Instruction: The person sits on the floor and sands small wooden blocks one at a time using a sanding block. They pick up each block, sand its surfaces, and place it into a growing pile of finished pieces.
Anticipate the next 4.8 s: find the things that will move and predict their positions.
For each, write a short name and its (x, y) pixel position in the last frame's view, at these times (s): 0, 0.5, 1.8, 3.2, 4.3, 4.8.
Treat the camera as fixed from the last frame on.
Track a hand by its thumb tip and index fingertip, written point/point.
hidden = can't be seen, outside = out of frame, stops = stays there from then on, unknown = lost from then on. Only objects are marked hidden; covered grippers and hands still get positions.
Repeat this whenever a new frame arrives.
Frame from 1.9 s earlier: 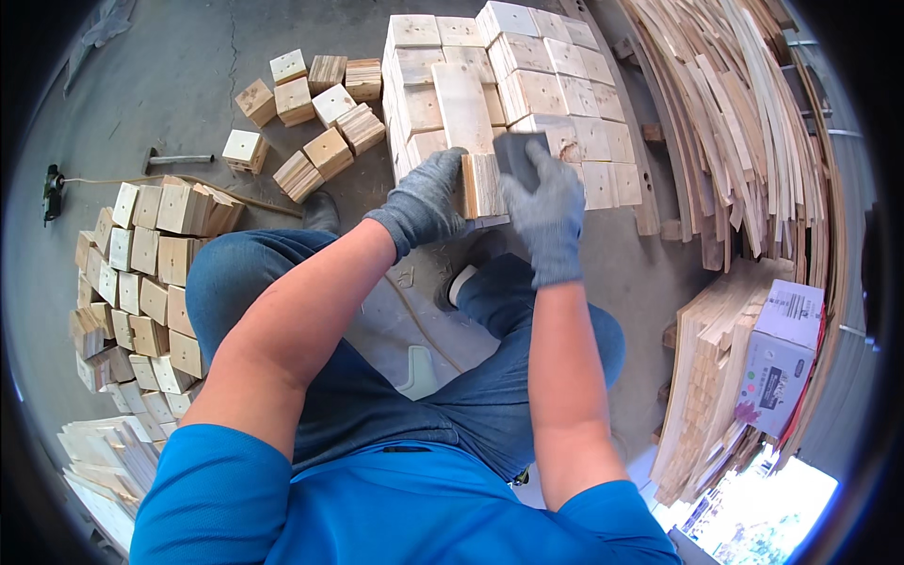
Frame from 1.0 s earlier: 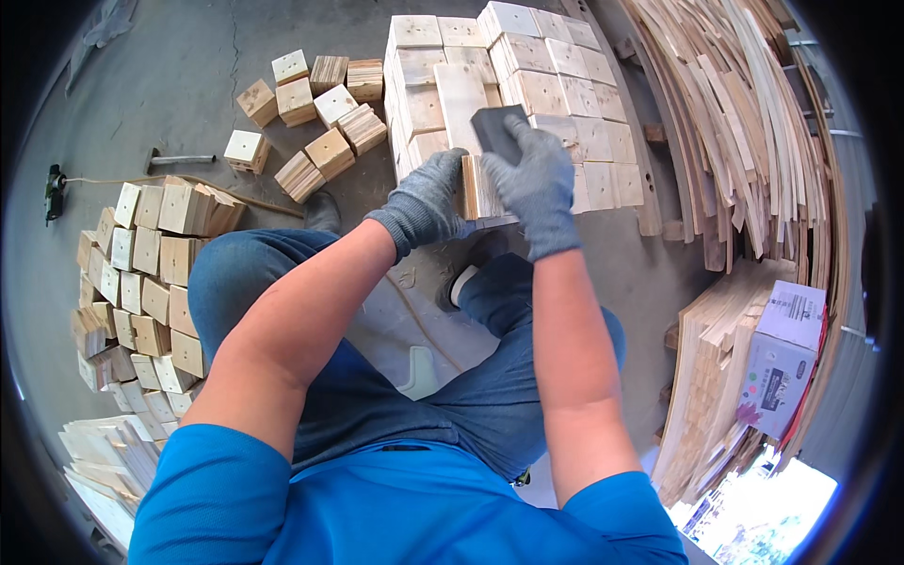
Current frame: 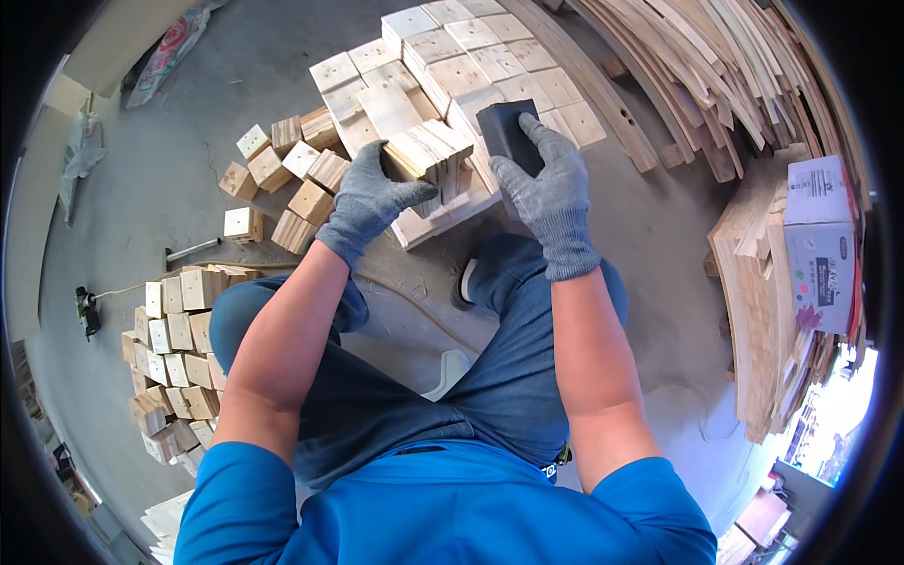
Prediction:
dark sanding block: (510, 137) (453, 171) (457, 141) (456, 160) (496, 163) (506, 162)
layered wooden block: (428, 158) (410, 137) (416, 168) (397, 141) (392, 133) (423, 153)
left hand: (435, 193)/(392, 146) (386, 146)/(378, 146) (418, 160)/(404, 156) (368, 142)/(371, 136) (377, 144)/(360, 134) (414, 201)/(392, 127)
right hand: (494, 162)/(523, 122) (445, 215)/(462, 154) (442, 187)/(469, 127) (449, 206)/(468, 144) (480, 200)/(507, 149) (495, 196)/(522, 147)

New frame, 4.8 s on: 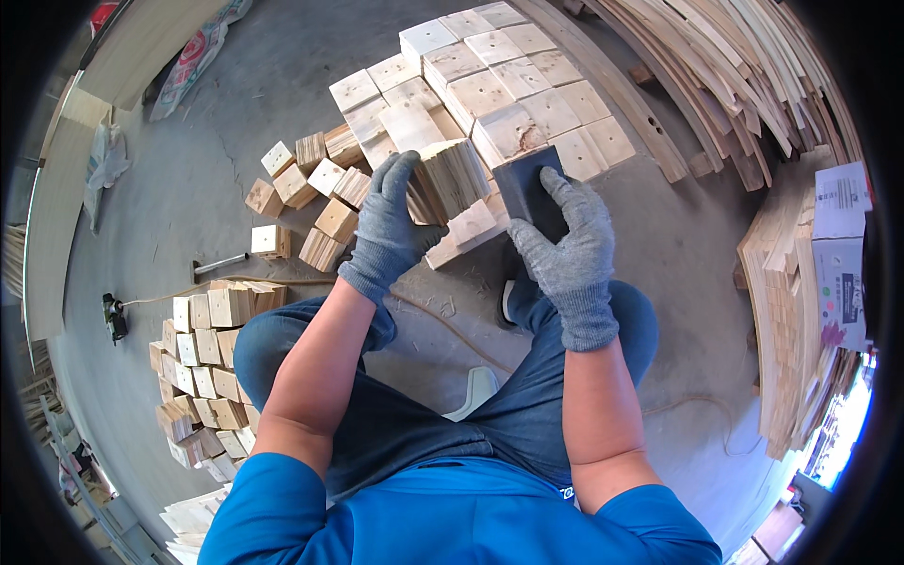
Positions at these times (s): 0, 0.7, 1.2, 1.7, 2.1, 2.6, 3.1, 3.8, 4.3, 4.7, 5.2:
dark sanding block: (533, 192) (531, 195) (489, 218) (467, 132) (476, 223) (457, 174) (435, 148) (466, 149) (493, 219) (474, 131) (550, 160)
layered wooden block: (448, 179) (446, 194) (453, 189) (458, 190) (457, 186) (447, 197) (445, 196) (454, 195) (462, 189) stops
left hand: (440, 228)/(414, 155) (428, 248)/(439, 200) (459, 234)/(408, 166) (460, 233)/(423, 171) (460, 232)/(423, 170) (465, 230)/(427, 173) (468, 231)/(422, 172) (464, 229)/(428, 173) (464, 234)/(428, 175) (467, 234)/(427, 174) (449, 231)/(423, 174)
right hand: (521, 227)/(549, 176) (518, 231)/(545, 180) (483, 252)/(498, 203) (462, 158)/(477, 119) (467, 249)/(482, 200) (451, 203)/(464, 157) (432, 177)/(446, 136) (461, 174)/(475, 134) (484, 243)/(501, 197) (465, 143)/(483, 108) (538, 175)/(563, 142)

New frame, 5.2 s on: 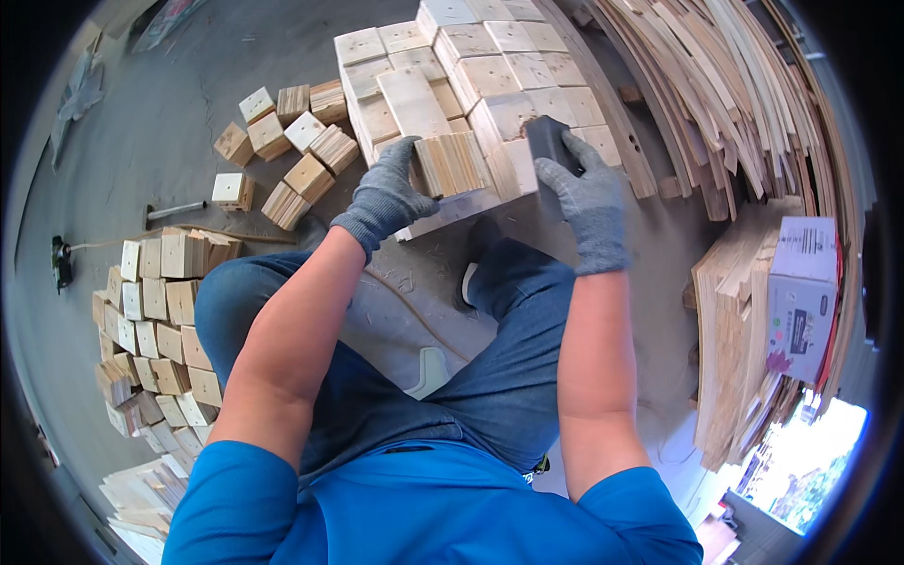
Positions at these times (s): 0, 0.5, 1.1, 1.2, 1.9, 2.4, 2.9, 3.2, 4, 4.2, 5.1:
dark sanding block: (551, 153) (532, 147) (532, 172) (529, 182) (498, 156) (515, 181) (490, 105) (508, 191) (507, 166) (486, 190) (433, 188)
left hand: (435, 203)/(418, 142) (416, 185)/(429, 133) (412, 209)/(406, 143) (418, 207)/(394, 137) (435, 210)/(410, 150) (439, 211)/(413, 148) (442, 203)/(416, 146) (443, 206)/(418, 148) (440, 205)/(418, 150) (439, 205)/(416, 150) (435, 198)/(413, 151)
right hand: (539, 164)/(565, 139) (522, 161)/(549, 135) (519, 186)/(548, 156) (514, 197)/(548, 167) (474, 162)/(527, 140) (495, 188)/(540, 160) (471, 121)/(507, 92) (490, 203)/(526, 173) (490, 183)/(523, 156) (465, 212)/(498, 175) (420, 220)/(448, 173)

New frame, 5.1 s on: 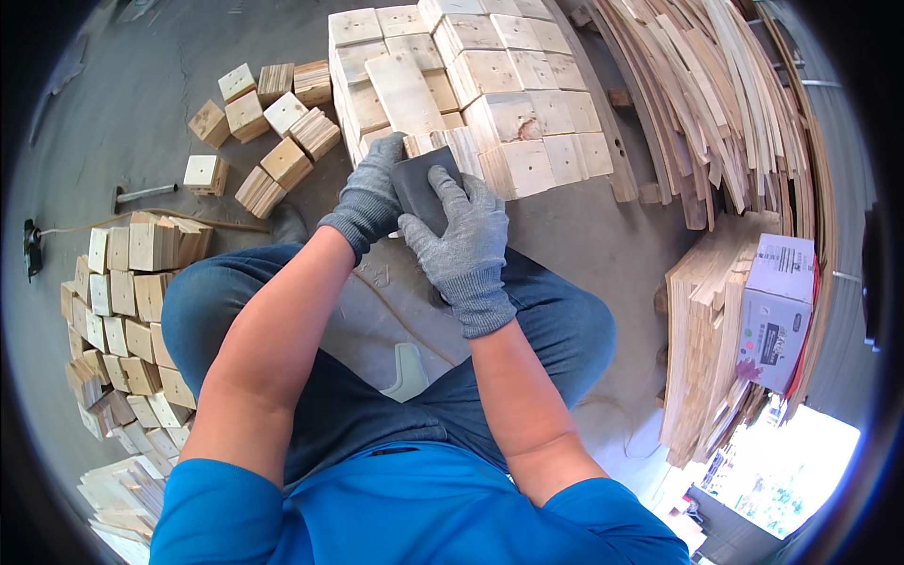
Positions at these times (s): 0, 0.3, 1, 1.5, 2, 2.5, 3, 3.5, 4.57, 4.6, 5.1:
dark sanding block: (427, 186) (518, 181) (503, 153) (507, 229) (482, 144) (486, 200) (467, 144) (460, 122) (560, 191) (558, 189) (553, 180)
layered wooden block: (445, 155) (446, 163) (449, 163) (456, 162) (449, 164) (456, 163) (443, 166) (442, 165) (414, 191) (408, 194) (122, 141)
left hand: (423, 195)/(403, 143) (428, 204)/(407, 143) (429, 200)/(411, 142) (429, 199)/(411, 140) (429, 197)/(411, 139) (429, 201)/(411, 142) (433, 199)/(411, 140) (433, 197)/(412, 140) (383, 235)/(383, 175) (376, 241)/(371, 181) (136, 241)/(68, 215)
right hand: (410, 220)/(443, 171) (496, 189)/(533, 168) (503, 143)/(507, 135) (508, 213)/(519, 202) (469, 149)/(497, 128) (465, 219)/(498, 179) (450, 170)/(479, 130) (450, 146)/(476, 107) (549, 203)/(581, 177) (547, 201)/(579, 174) (550, 179)/(569, 152)

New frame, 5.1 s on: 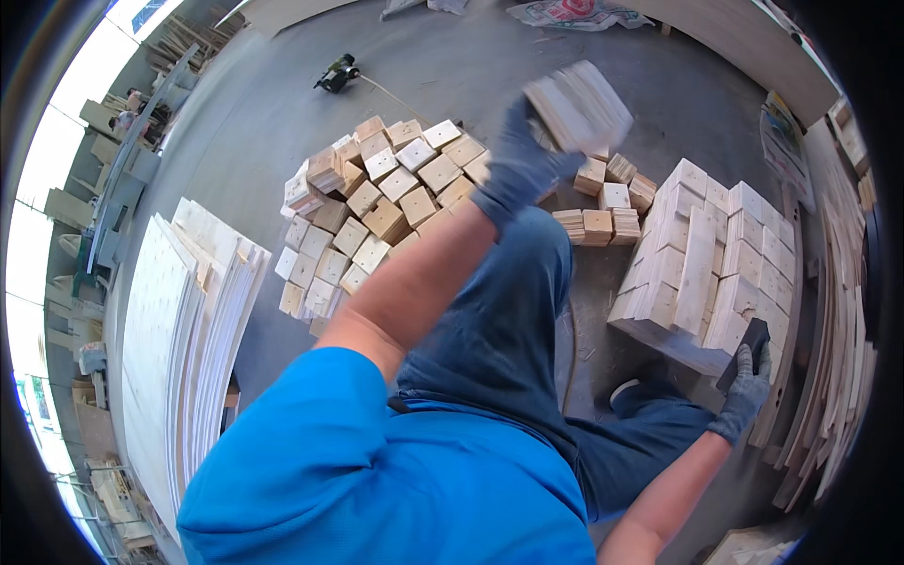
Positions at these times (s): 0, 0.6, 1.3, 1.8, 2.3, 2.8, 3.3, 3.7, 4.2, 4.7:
dark sanding block: (746, 353) (744, 350) (747, 360) (740, 354) (741, 353) (738, 361) (733, 349) (727, 355) (723, 352) (725, 347)
layered wooden block: (578, 109) (322, 239) (335, 166) stops
left hand: (588, 159)/(551, 98) (323, 240)/(316, 243) (315, 234)/(294, 240) (350, 289)/(332, 281) (406, 245)/(404, 238) (503, 228)/(501, 219) (552, 232)/(545, 204) (557, 241)/(559, 201) (558, 246)/(562, 211) (552, 222)/(546, 199)
right hand: (746, 348)/(763, 343) (743, 344)/(761, 338) (742, 350)/(760, 344) (738, 354)/(756, 348) (731, 358)/(754, 352) (726, 367)/(751, 361) (721, 360)/(747, 346) (714, 370)/(741, 350) (709, 367)/(737, 349) (711, 363)/(739, 340)

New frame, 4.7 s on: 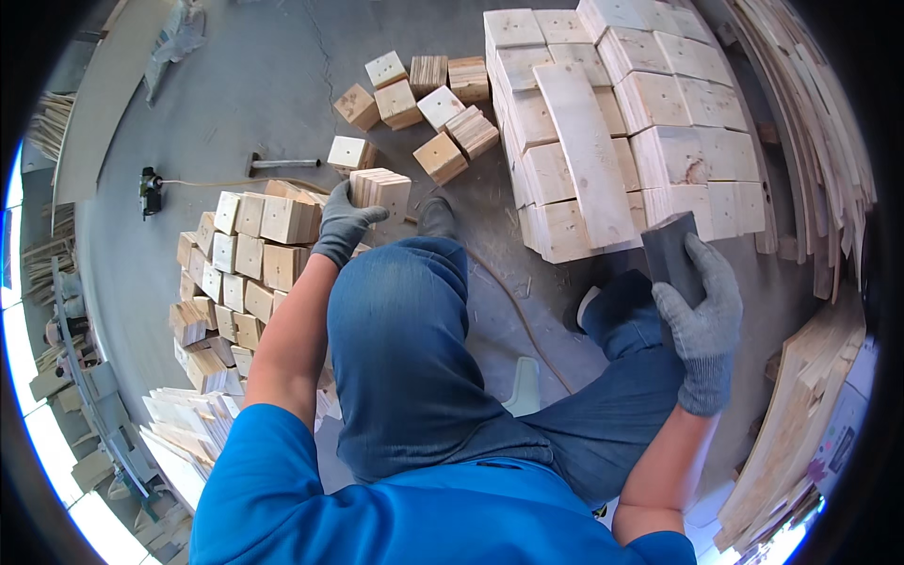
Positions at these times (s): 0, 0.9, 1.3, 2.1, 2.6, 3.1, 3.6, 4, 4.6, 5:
dark sanding block: (674, 258) (680, 256) (693, 249) (707, 255) (699, 255) (693, 255) (696, 257) stops
layered wooden block: (379, 195) (487, 154) (592, 182) (620, 196) (574, 156) (571, 154) (584, 153) (610, 181) (606, 189) (607, 191)
left hand: (378, 209)/(359, 184) (471, 159)/(448, 110) (567, 196)/(559, 120) (586, 207)/(609, 149) (543, 159)/(544, 124) (541, 187)/(538, 113) (570, 196)/(547, 113) (592, 227)/(570, 140) (574, 237)/(556, 139) (588, 234)/(555, 145)
right hand: (661, 292)/(692, 238) (666, 286)/(697, 244) (677, 279)/(708, 239) (691, 283)/(723, 246) (682, 286)/(715, 244) (678, 285)/(711, 242) (679, 287)/(711, 246) (679, 286)/(711, 244) stops

